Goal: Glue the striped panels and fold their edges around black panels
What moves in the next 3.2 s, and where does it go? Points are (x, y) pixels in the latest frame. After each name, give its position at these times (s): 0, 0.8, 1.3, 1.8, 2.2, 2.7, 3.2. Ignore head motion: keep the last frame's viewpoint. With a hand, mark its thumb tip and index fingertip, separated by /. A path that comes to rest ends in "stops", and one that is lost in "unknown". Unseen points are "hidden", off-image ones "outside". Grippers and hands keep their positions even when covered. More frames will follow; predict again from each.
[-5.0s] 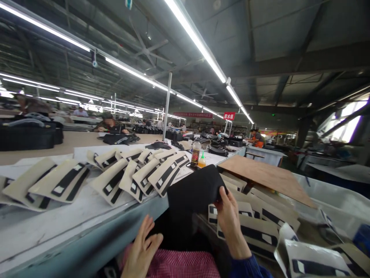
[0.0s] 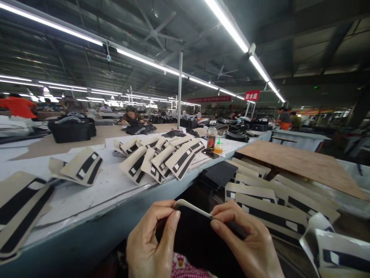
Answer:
black panel: (195, 241) (189, 245) (184, 245) (181, 245) (184, 246) (185, 244) (188, 244)
beige panel with black stripes: (192, 207) (188, 210) (184, 212) (181, 214) (186, 214) stops
left hand: (174, 212)/(178, 219) (166, 212)/(172, 221) (162, 212)/(167, 221) (160, 213)/(165, 223) (162, 215)/(169, 222) (162, 214)/(169, 220) (168, 213)/(177, 223)
right hand: (212, 217)/(215, 230) (209, 223)/(212, 237) (204, 226)/(207, 241) unknown

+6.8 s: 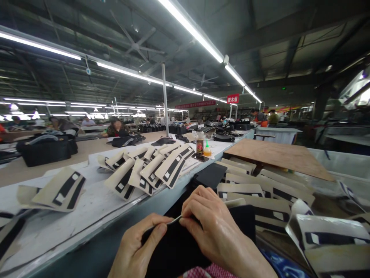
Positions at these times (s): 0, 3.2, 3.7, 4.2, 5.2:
black panel: (184, 246) (188, 256) (192, 255) (190, 245) (187, 240)
beige panel with black stripes: (176, 219) (178, 232) (180, 231) (180, 222) (179, 212)
right hand: (182, 215)/(185, 224) (190, 225)/(201, 227) (190, 221)/(198, 226) (191, 214)/(197, 220) (186, 211)/(189, 219)

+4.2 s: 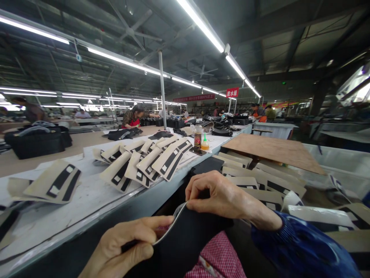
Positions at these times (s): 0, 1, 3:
beige panel with black stripes: (176, 214) (176, 204) (176, 210)
left hand: (153, 239)/(155, 249) (174, 212)/(179, 220) unknown
right hand: (187, 206)/(194, 212) (182, 203)/(186, 211) (188, 188)/(193, 192)

